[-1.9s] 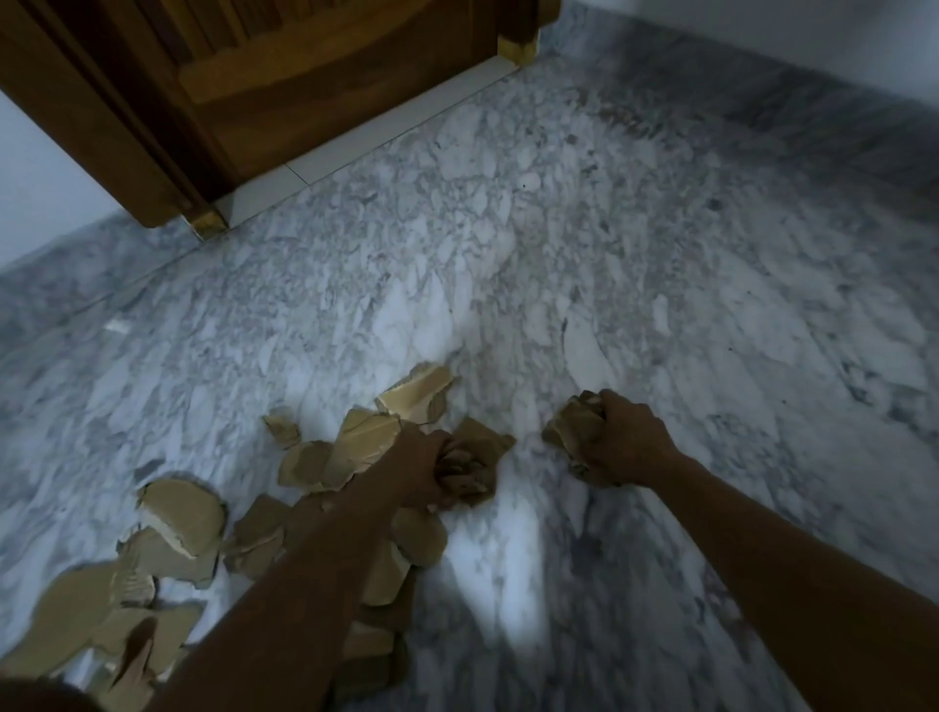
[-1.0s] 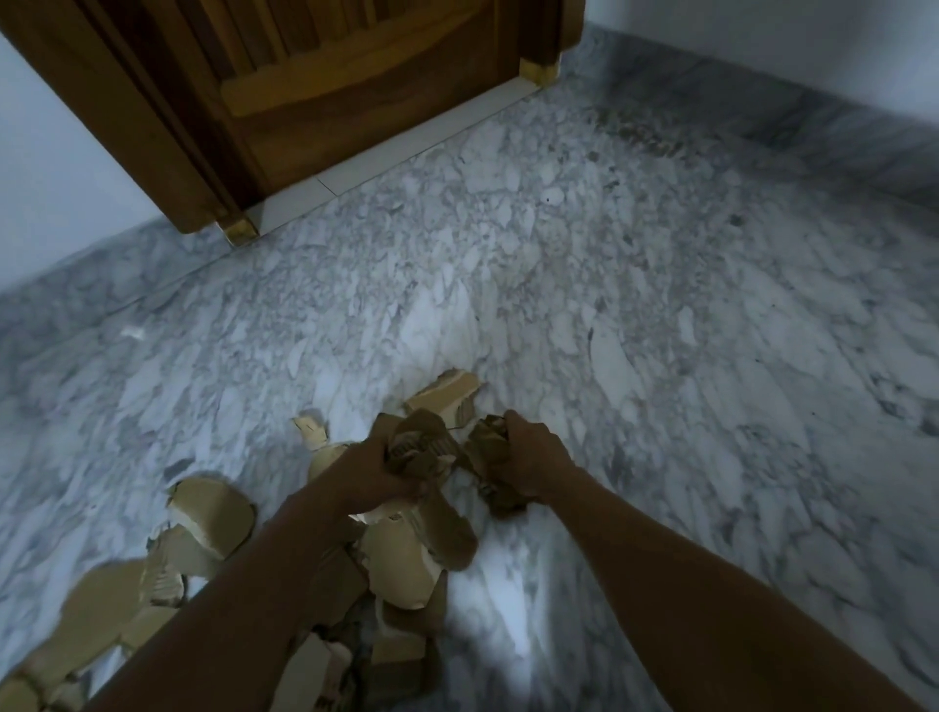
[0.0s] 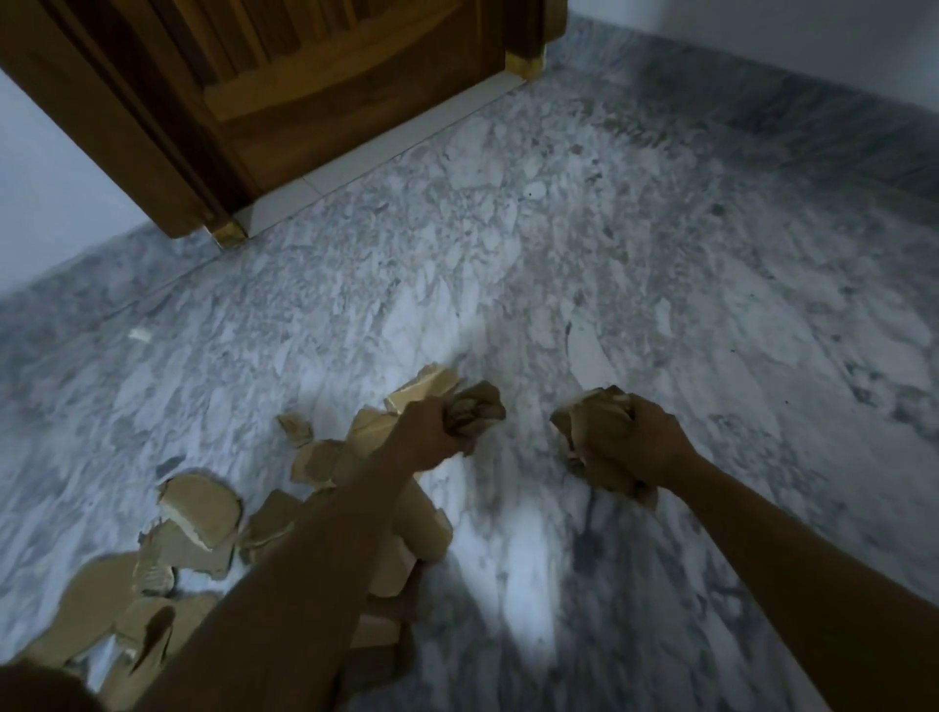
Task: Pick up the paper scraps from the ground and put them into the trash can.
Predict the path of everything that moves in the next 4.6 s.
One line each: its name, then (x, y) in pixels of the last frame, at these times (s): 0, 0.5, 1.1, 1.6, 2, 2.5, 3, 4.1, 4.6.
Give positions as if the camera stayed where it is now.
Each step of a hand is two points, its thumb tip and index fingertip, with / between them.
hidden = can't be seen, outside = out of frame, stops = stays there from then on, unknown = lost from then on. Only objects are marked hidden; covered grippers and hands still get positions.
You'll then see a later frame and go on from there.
bunch of brown cardboard scraps: (474, 411) (752, 373) hidden hidden hidden hidden hidden hidden hidden
bunch of brown cardboard scraps: (599, 437) (858, 407) hidden hidden hidden hidden hidden hidden hidden
left hand: (463, 444)/(458, 441) (802, 349)/(799, 369) unknown
right hand: (579, 434)/(597, 415) (889, 386)/(850, 377) unknown

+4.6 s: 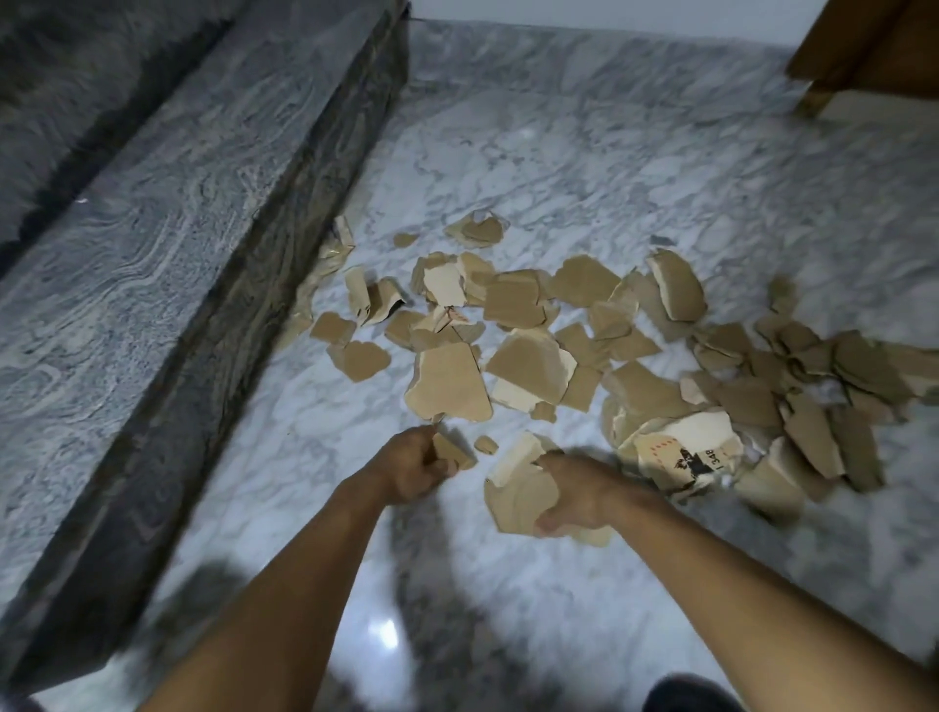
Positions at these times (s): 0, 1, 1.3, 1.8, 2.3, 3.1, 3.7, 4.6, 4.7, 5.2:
bunch of small brown cardboard scraps: (452, 449) (459, 380) (463, 383) (459, 385) (420, 387) (441, 406) (523, 419) (468, 373) (464, 379) (433, 354)
stack of flat tan cardboard scraps: (525, 492) (526, 495) (536, 363) (514, 375) (520, 369) (511, 377) (639, 350) (575, 360) (549, 375) (540, 393)
left hand: (450, 465)/(447, 443) (455, 399)/(443, 388) (459, 409)/(461, 372) (454, 413)/(440, 357) (413, 405)/(400, 408) (431, 417)/(420, 411) (528, 438)/(517, 412) (471, 376)/(470, 340) (456, 395)/(462, 372) (437, 368)/(419, 363)
right hand: (533, 528)/(535, 467) (531, 507)/(533, 463) (524, 371)/(543, 350) (513, 393)/(531, 349) (518, 381)/(526, 365) (510, 400)/(531, 379) (644, 379)/(649, 342) (553, 368)/(580, 349) (529, 372)/(561, 348) (522, 400)/(530, 376)

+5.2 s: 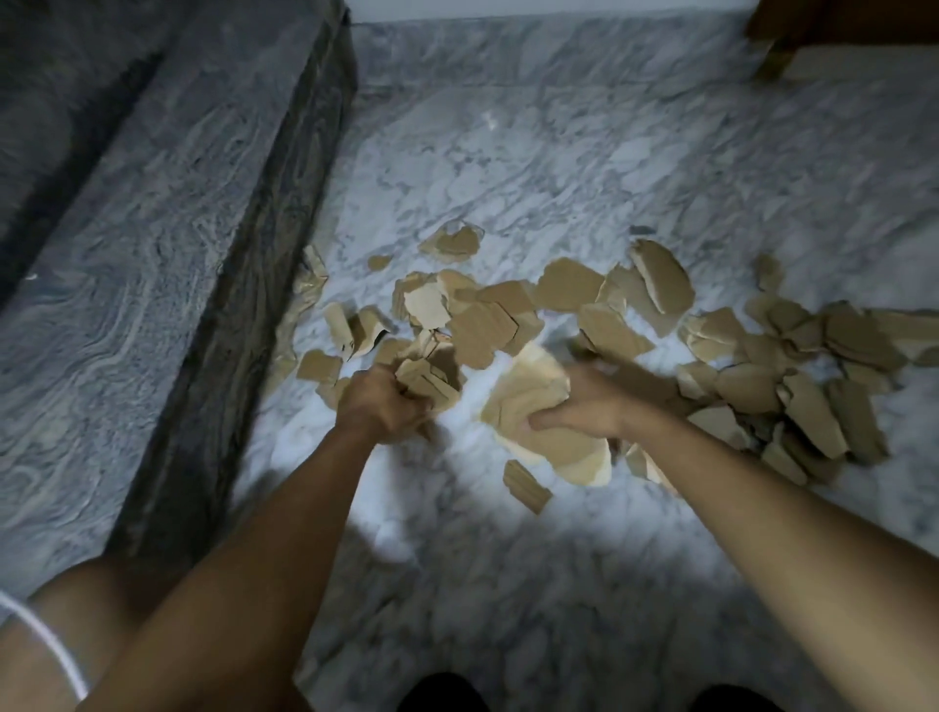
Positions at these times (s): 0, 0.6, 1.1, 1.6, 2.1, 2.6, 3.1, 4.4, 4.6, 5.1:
bunch of small brown cardboard scraps: (425, 386) (445, 405) (533, 401) (546, 414) (555, 413) (496, 336) (503, 347) (467, 343) (475, 356) (508, 338)
stack of flat tan cardboard scraps: (540, 415) (523, 498) (678, 354) (573, 346) (624, 319) (579, 334) (568, 273) (581, 329) (551, 393) (547, 387)
left hand: (432, 401)/(412, 395) (449, 419)/(442, 396) (549, 404)/(535, 353) (554, 403)/(543, 392) (557, 405)/(542, 402) (516, 340)/(492, 326) (501, 335)/(498, 320) (480, 348)/(476, 332) (482, 367)/(470, 351) (514, 340)/(498, 331)
right hand: (523, 427)/(528, 398) (507, 510)/(509, 466) (666, 357)/(663, 326) (564, 348)/(581, 329) (610, 315)/(638, 292) (571, 348)/(583, 311) (560, 287)/(581, 268) (577, 330)/(585, 310) (556, 419)/(553, 384) (558, 416)/(564, 394)

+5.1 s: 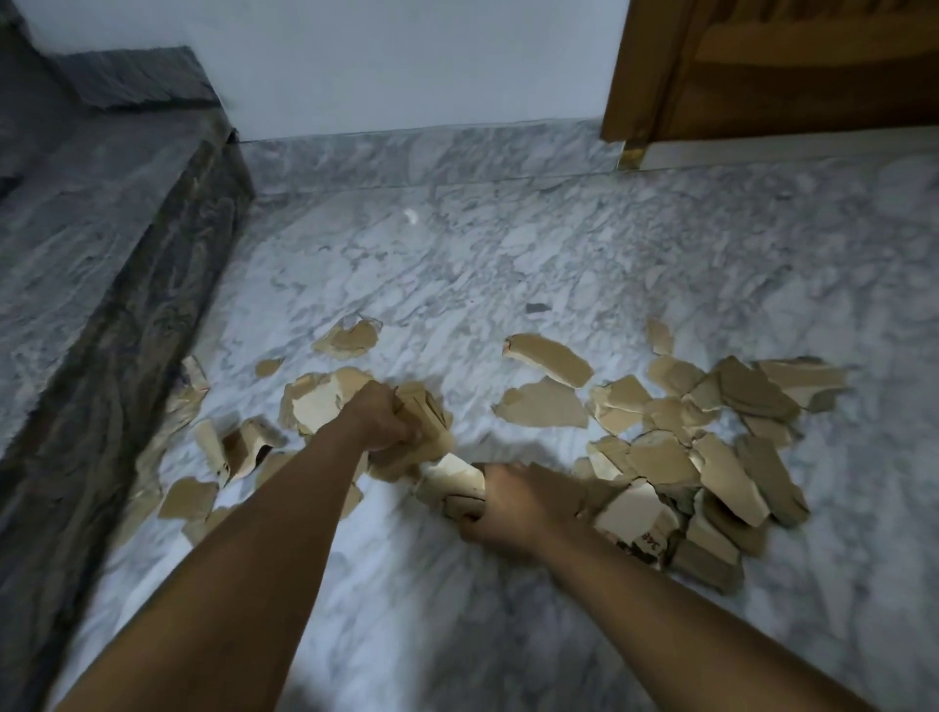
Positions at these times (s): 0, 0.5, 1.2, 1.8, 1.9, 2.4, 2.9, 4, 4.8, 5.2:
bunch of small brown cardboard scraps: (417, 432) (417, 436) (825, 413) hidden hidden hidden hidden hidden hidden hidden
stack of flat tan cardboard scraps: (455, 486) (539, 402) (910, 497) hidden hidden hidden hidden hidden hidden hidden
bunch of plain brown cardboard scraps: hidden hidden hidden hidden hidden hidden hidden (563, 499) (687, 478) (756, 491)
bunch of cardboard scraps with red and black print: (640, 521) (640, 521) (640, 521) hidden hidden hidden hidden (609, 560) (831, 506) (830, 505)
left hand: (415, 437)/(395, 429) (422, 437)/(408, 426) outside unknown
right hand: (463, 524)/(468, 495) (526, 395)/(527, 370) outside unknown

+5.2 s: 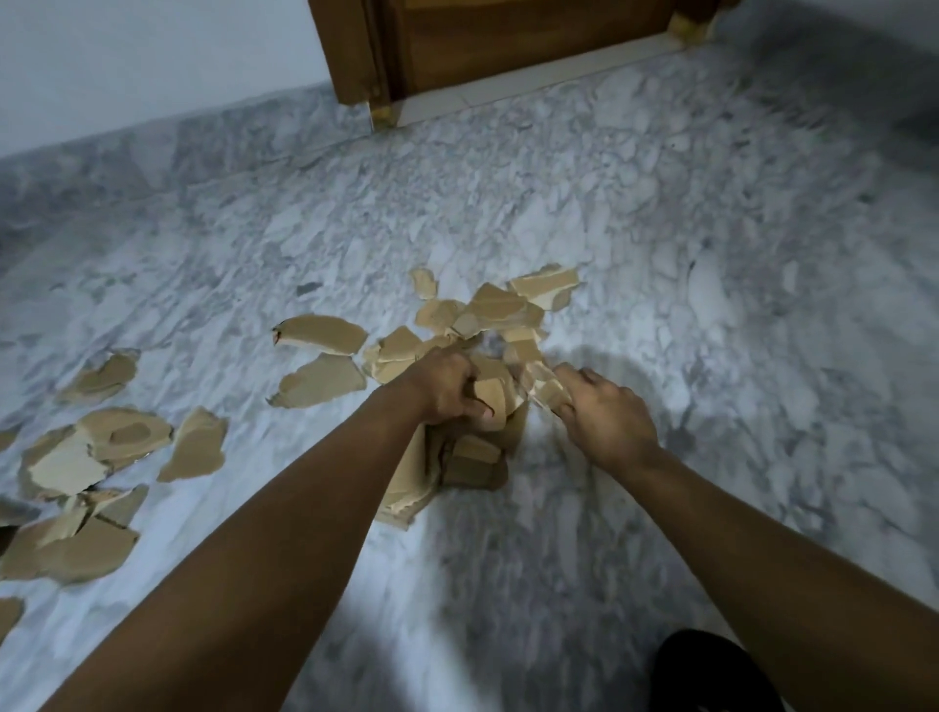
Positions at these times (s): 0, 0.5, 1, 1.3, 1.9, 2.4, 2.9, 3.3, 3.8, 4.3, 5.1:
bunch of plain brown cardboard scraps: (490, 396) (496, 404) (458, 355) (399, 398) (471, 374) (457, 352) (385, 431) (373, 411) (421, 403) (408, 369) (384, 391)
bunch of cardboard scraps with red and black print: (546, 388) (602, 368) (524, 352) (535, 342) (563, 397) (574, 368) (478, 391) (509, 344) (524, 385) (522, 373) (487, 395)
left hand: (489, 415)/(467, 399) (507, 417)/(501, 368) (463, 339)/(422, 328) (398, 390)/(374, 389) (471, 387)/(452, 357) (457, 352)/(432, 322) (389, 428)/(370, 409) (375, 405)/(360, 397) (437, 404)/(418, 368) (420, 363)/(387, 332) (395, 383)/(362, 358)
right hand: (560, 402)/(557, 372) (580, 380)/(598, 375) (511, 384)/(538, 350) (546, 369)/(552, 341) (563, 414)/(573, 405) (555, 387)/(570, 369) (479, 411)/(497, 369) (512, 372)/(519, 337) (519, 407)/(544, 385) (503, 393)/(536, 370) (482, 429)/(486, 357)

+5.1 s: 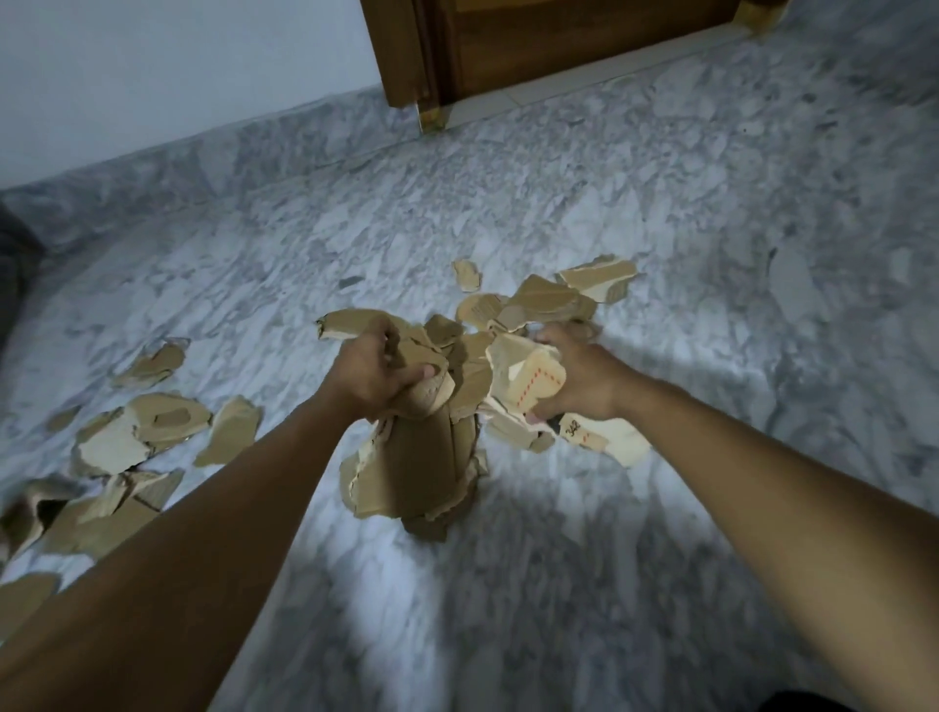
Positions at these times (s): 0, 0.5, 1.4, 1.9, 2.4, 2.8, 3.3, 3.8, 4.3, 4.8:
bunch of plain brown cardboard scraps: (421, 379) (410, 457) (427, 393) (407, 392) (322, 396) (314, 389) (341, 369) (431, 437) (424, 411) (282, 421)
bunch of cardboard scraps with red and black print: (534, 382) (529, 362) (521, 411) (512, 399) (427, 383) (433, 388) (452, 367) (557, 352) (563, 318) (406, 419)
left hand: (434, 370)/(400, 343) (431, 457)/(401, 402) (426, 418)/(398, 369) (389, 393)/(373, 370) (326, 409)/(304, 399) (334, 396)/(304, 378) (364, 375)/(351, 351) (453, 449)/(430, 408) (445, 415)/(445, 382) (295, 425)/(277, 403)
right hand: (527, 423)/(534, 346) (535, 400)/(548, 354) (519, 450)/(532, 390) (526, 437)/(538, 389) (450, 394)/(432, 359) (452, 404)/(430, 361) (465, 392)/(450, 333) (578, 364)/(576, 335) (546, 351)/(582, 319) (410, 460)/(420, 405)

